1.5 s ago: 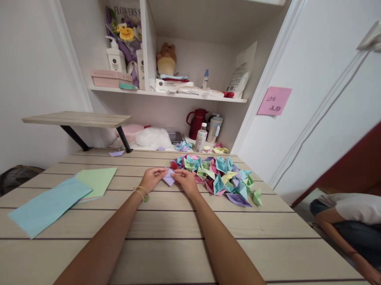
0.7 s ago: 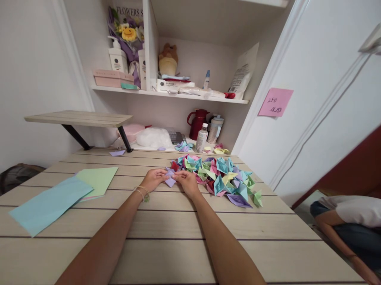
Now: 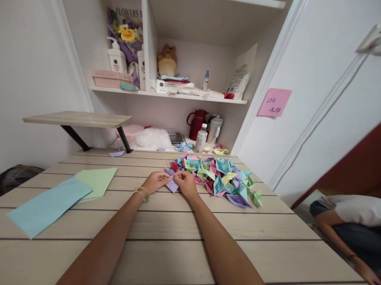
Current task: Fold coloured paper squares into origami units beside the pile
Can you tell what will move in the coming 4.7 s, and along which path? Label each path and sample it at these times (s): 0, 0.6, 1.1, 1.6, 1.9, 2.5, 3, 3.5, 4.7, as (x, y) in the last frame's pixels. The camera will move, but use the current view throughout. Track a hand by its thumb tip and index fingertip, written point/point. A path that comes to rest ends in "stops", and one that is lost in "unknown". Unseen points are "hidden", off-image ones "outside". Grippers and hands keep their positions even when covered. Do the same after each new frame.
purple origami paper: (172, 184) (170, 169) (172, 169) (170, 173) stops
left hand: (172, 180)/(173, 179) (165, 170)/(165, 168) (168, 173)/(167, 171) (166, 172)/(166, 169) (164, 173)/(166, 171) (167, 173)/(168, 172) (169, 177)/(168, 172) (171, 180)/(168, 176) (168, 173)/(166, 172)
right hand: (173, 176)/(173, 177) (170, 178)/(172, 174) (173, 175)/(172, 169) (176, 175)/(171, 171) (172, 177)/(171, 172) (175, 173)/(174, 173) (176, 173)/(175, 172) (173, 174)/(172, 168) (174, 174)/(172, 174)

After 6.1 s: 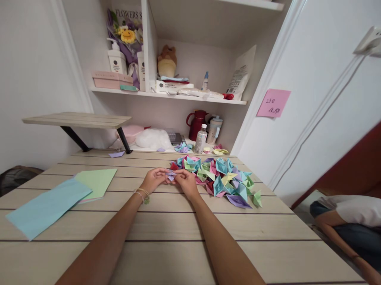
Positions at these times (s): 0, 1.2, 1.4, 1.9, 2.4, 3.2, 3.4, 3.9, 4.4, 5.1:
right hand: (174, 177)/(174, 173) (172, 176)/(171, 176) (172, 177)/(171, 177) (173, 178)/(171, 178) (172, 179)/(170, 179) (172, 178)/(171, 179) (172, 179)/(172, 176) (171, 180)/(170, 179) (173, 175)/(173, 176) (167, 180)/(171, 175)

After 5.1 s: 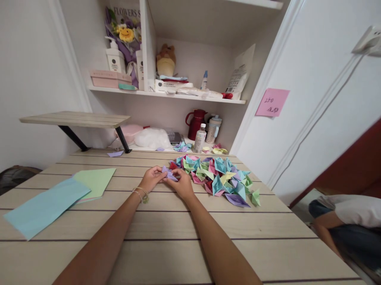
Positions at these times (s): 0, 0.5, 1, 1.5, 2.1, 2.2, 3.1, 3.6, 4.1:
right hand: (166, 180)/(170, 175) (168, 179)/(172, 173) (173, 174)/(172, 174) (170, 176)/(171, 174) stops

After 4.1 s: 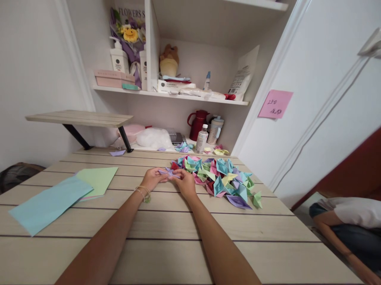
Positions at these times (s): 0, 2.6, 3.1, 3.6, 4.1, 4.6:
purple origami paper: (169, 173) (169, 182) stops
light blue paper square: (63, 196) (82, 190) (164, 173) (160, 175) (172, 166) (170, 166)
right hand: (170, 177)/(172, 174) (117, 176)/(110, 175) (184, 176)/(181, 171) (172, 182)/(172, 167) (180, 170)/(177, 174) (184, 169)/(188, 162)

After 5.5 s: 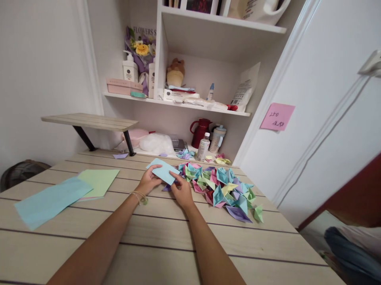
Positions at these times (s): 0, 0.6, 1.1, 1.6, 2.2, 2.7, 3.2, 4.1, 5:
light blue paper square: (164, 171) (166, 169) (169, 173) (166, 166) (163, 168) (164, 169) (167, 178) (167, 174) (171, 179)
left hand: (165, 181)/(162, 168) (166, 179)/(162, 171) (168, 181)/(166, 180) (163, 173)/(163, 176) (162, 176)/(162, 179) (161, 178)/(162, 179) (163, 185)/(163, 176) (164, 183)/(163, 178) (167, 187)/(167, 180)
right hand: (172, 185)/(170, 173) (173, 180)/(176, 172) (170, 183)/(171, 178) (171, 183)/(173, 178) (174, 183)/(175, 187) (176, 183)/(176, 183) (170, 190)/(172, 178) (176, 183)/(178, 182) (173, 185)/(172, 182)

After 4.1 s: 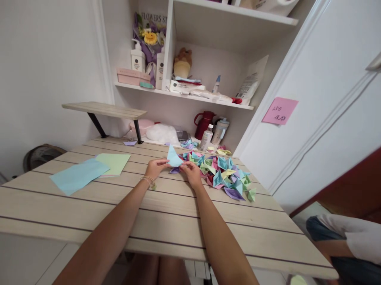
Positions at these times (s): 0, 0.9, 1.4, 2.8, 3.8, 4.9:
light blue paper square: (174, 158) (177, 163) (174, 160) (176, 163) (176, 164) (171, 168)
right hand: (181, 166)/(183, 165) (179, 168)/(178, 166) (179, 168)/(179, 166) (180, 166)/(180, 170) (180, 166)/(179, 163) (177, 173)/(174, 166)

